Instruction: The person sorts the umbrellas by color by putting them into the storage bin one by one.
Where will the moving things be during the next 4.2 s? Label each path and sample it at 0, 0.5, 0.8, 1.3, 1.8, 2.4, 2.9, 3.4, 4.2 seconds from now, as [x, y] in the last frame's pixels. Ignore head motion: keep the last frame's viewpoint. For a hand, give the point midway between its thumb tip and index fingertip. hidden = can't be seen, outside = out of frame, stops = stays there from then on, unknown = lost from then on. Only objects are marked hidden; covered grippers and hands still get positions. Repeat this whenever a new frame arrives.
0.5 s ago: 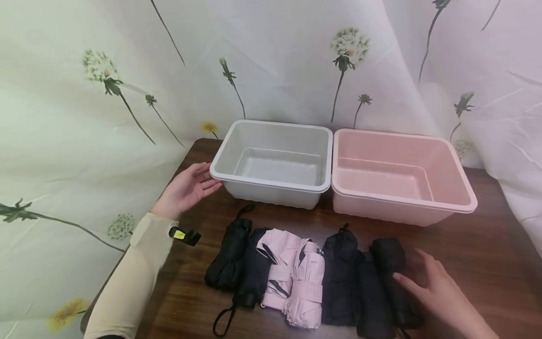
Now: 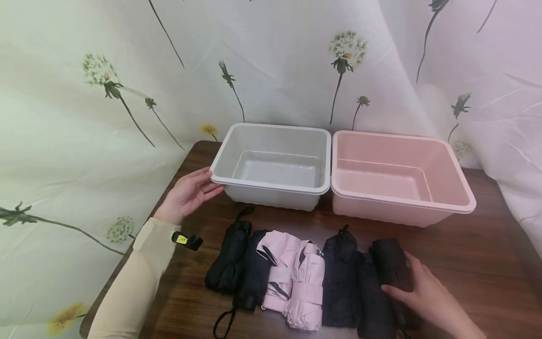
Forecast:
black folded umbrella: [395, 281] [397, 279] [409, 272] [420, 249] [413, 217] [390, 176] [372, 157] [349, 152] [327, 149]
right hand: [384, 266] [389, 266] [399, 260] [413, 237] [405, 208] [382, 170] [364, 151] [341, 147] [322, 142]

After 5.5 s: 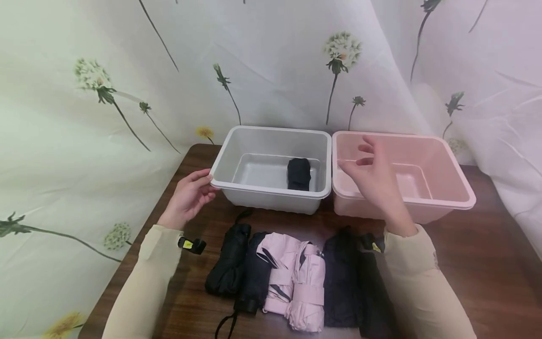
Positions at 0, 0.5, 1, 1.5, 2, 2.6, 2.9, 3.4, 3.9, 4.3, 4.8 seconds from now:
black folded umbrella: [373, 296] [373, 296] [373, 296] [373, 296] [376, 293] [377, 292] [384, 286] [390, 278] [389, 276] stops
right hand: [340, 147] [389, 149] [416, 179] [379, 231] [357, 265] [357, 267] [368, 259] [373, 257] [371, 266] [377, 266] [380, 264]

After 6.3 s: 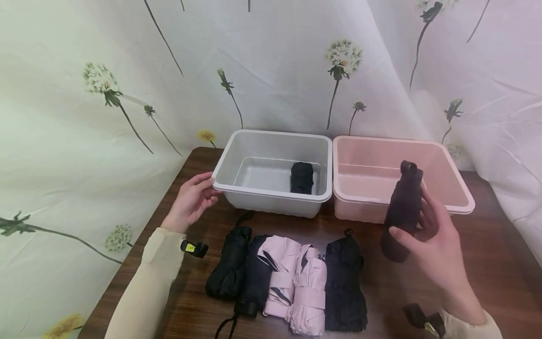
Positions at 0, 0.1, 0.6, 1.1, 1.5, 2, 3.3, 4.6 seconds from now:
black folded umbrella: [402, 213] [401, 206] [374, 179] [341, 161] [321, 159] [308, 159] [279, 177] [279, 177]
right hand: [393, 206] [391, 199] [368, 169] [333, 156] [315, 150] [301, 151] [316, 154] [335, 251]

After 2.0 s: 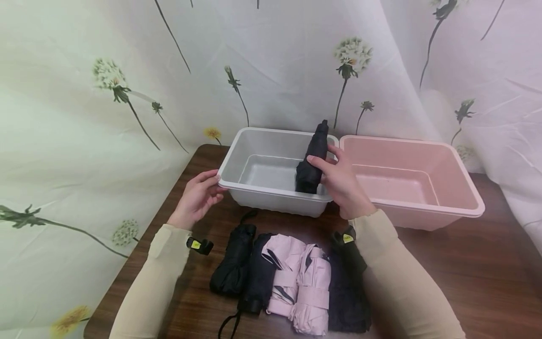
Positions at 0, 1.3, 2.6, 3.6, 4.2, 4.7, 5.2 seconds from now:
black folded umbrella: [314, 158] [284, 175] stops
black folded umbrella: [349, 285] [349, 285] [349, 285] [355, 282] [356, 282] [355, 281] [356, 277]
right hand: [307, 150] [323, 154] [340, 251] [342, 262] [339, 270] [341, 268] [343, 261]

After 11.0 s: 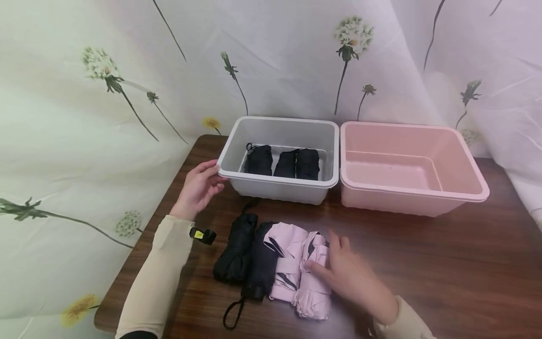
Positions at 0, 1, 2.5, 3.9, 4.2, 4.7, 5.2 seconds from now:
pink folded umbrella: [314, 276] [314, 275] [330, 259] [416, 171] [423, 152] [400, 143] [387, 144]
right hand: [308, 245] [301, 252] [319, 239] [415, 157] [417, 141] [396, 130] [385, 131]

